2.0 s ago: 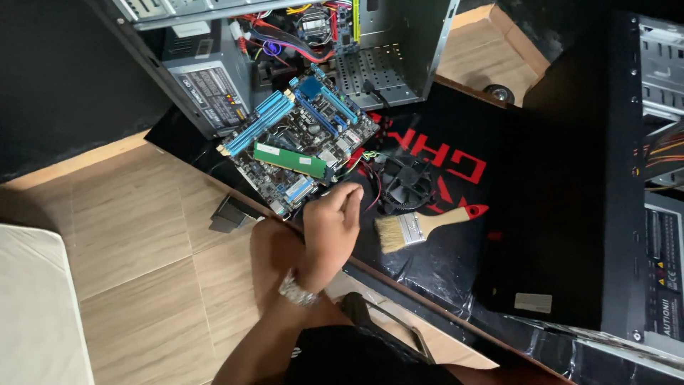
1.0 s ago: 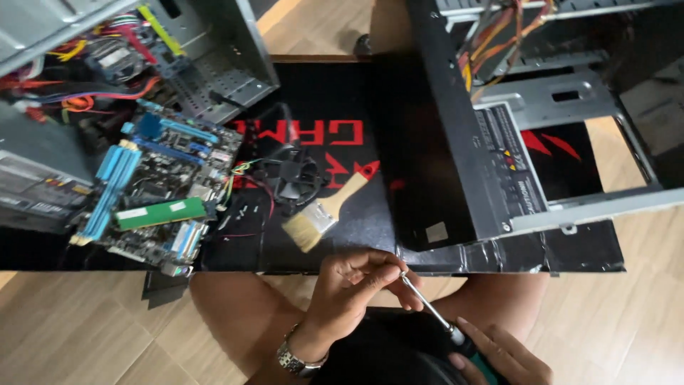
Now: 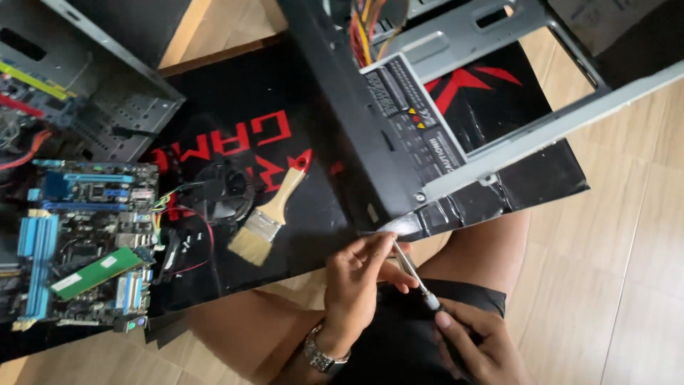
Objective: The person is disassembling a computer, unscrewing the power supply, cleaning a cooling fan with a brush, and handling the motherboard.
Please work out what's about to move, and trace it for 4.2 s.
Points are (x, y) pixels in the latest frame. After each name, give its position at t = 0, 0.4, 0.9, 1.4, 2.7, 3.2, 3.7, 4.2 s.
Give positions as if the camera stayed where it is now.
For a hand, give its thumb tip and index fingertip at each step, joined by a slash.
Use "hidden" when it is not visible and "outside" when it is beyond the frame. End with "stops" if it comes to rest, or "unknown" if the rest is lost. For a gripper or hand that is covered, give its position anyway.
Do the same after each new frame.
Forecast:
green-handled screwdriver: (432, 303) (428, 299) (461, 325) (462, 317) (470, 325) (464, 322) (470, 319) (462, 323)
small silver screw: (391, 237) (390, 231) (413, 225) (410, 215) hidden hidden hidden hidden
left hand: (390, 237)/(406, 244) (386, 235)/(404, 238) (406, 232)/(431, 245) (379, 236)/(400, 235) (454, 202)/(392, 79) (453, 204)/(388, 73) (456, 203)/(384, 69) (457, 206)/(384, 67)
right hand: (437, 314)/(423, 324) (436, 312)/(416, 311) (463, 355)/(446, 316) (467, 347)/(445, 311) (472, 352)/(448, 333) (463, 357)/(449, 353) (480, 347)/(456, 344) (482, 334)/(441, 330)

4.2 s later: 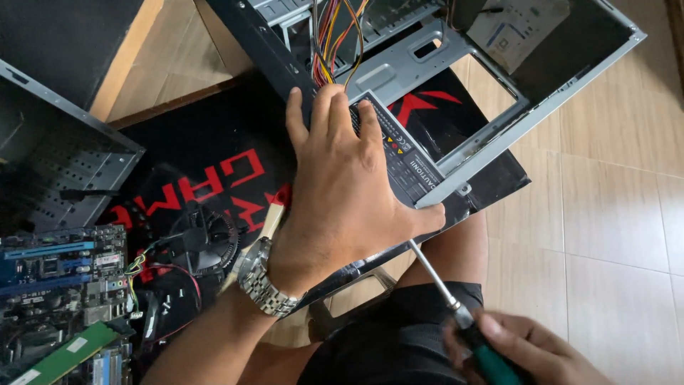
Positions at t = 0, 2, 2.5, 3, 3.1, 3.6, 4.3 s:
green-handled screwdriver: (463, 318) hidden hidden (479, 303) (482, 309) (470, 311) (346, 267)

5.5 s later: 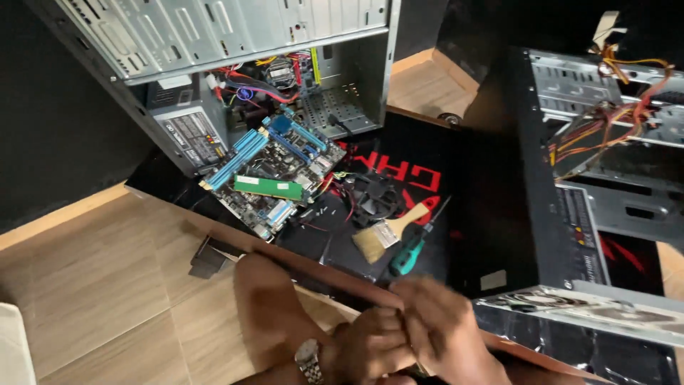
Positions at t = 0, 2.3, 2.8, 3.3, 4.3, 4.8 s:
round black CPU fan: (375, 197) (375, 197) (375, 197) (375, 197) (395, 198) (354, 299)
left hand: (411, 365)/(418, 357) (346, 206)/(336, 194) (236, 198)/(234, 208) (246, 201)/(227, 211) (274, 301)/(304, 295) (313, 299)/(356, 258)

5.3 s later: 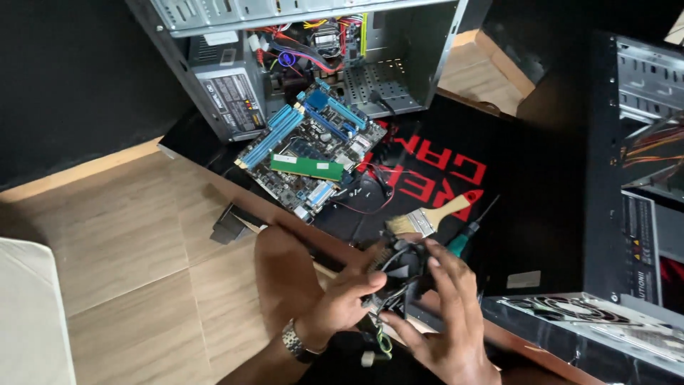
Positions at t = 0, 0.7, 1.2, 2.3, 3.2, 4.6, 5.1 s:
motherboard with green RAM stick: (312, 152) (312, 149) (313, 149) (297, 147) (253, 160) (324, 137) (365, 111)
round black CPU fan: (402, 277) (442, 169) stops
square black case fan: hidden hidden hidden hidden hidden (552, 147) (494, 229)
left hand: (384, 277)/(409, 241) (254, 192)/(257, 184) (268, 175)/(257, 182) (263, 190)/(245, 159) (221, 207)/(205, 170) (285, 161)/(276, 155) (328, 182)/(339, 151)
right hand: (381, 317)/(430, 258) (418, 181)/(446, 146) (399, 255)/(412, 227) (488, 325)/(485, 271) (327, 200)/(356, 172) (601, 192)/(553, 159) (491, 297)/(534, 221)

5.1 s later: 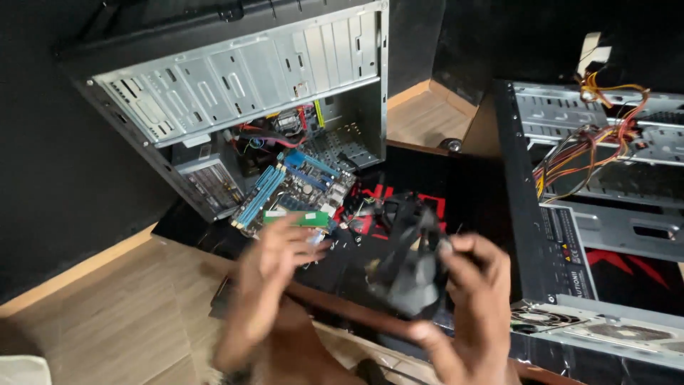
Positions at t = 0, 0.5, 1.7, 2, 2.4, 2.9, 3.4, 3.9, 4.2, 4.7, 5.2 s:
square black case fan: (411, 267) (402, 279) (351, 239) (320, 223) (311, 229) (312, 216) (359, 251) (383, 270) (393, 280) (397, 288) (406, 285)
wooden paintbrush: (401, 261) (401, 261) (401, 261) (401, 261) (407, 252) (428, 315) (439, 324) (476, 305) (451, 302) (446, 313) (426, 338)
left hand: (284, 252)/(297, 221) (333, 256)/(415, 228) (319, 200)/(365, 198) (276, 189)/(338, 184) (265, 195)/(325, 184) (277, 184)/(326, 175) (328, 224)/(365, 211) (366, 251)/(398, 222) (374, 271)/(409, 238) (379, 274)/(416, 243) (383, 273)/(425, 245)
right hand: (418, 325)/(441, 255) (426, 374)/(434, 329) (445, 335)/(444, 345) (420, 324)/(414, 301) (386, 276)/(375, 253) (436, 336)/(429, 317) (467, 362)/(442, 306) (459, 324)/(454, 296) (426, 299)/(426, 285) (421, 317)/(425, 311) (433, 347)/(429, 312)

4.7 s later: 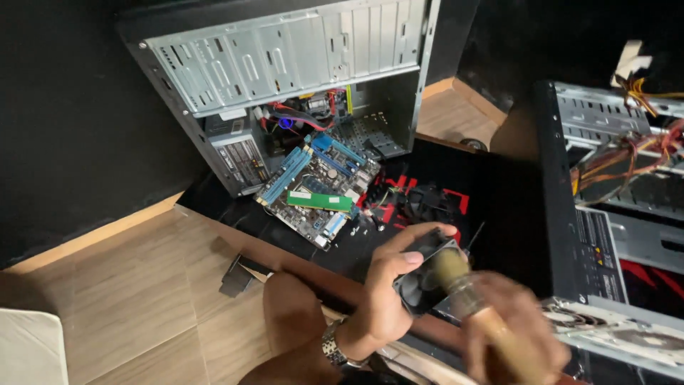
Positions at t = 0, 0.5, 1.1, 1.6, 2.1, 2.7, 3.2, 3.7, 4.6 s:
square black case fan: (430, 274) (442, 271) (444, 273) (450, 279) (450, 283) (442, 279) (455, 270) (441, 270) (450, 278)
wooden paintbrush: (472, 305) (465, 325) (498, 302) (479, 323) (455, 329) (495, 328) (451, 328) (515, 301) (508, 304)
left hand: (414, 259)/(451, 233) (421, 257)/(463, 235) (430, 257)/(471, 235) (434, 267)/(471, 244) (435, 271)/(467, 247) (433, 273)/(467, 240) (426, 258)/(469, 233) (424, 259)/(462, 230) (426, 267)/(464, 239)
right hand: (453, 304)/(457, 299) (468, 333)/(463, 300) (467, 334)/(466, 305) (454, 319)/(461, 309) (477, 333)/(453, 309) (482, 309)/(484, 292) (446, 332)/(440, 321) (492, 326)/(482, 297) (490, 320)/(476, 306)

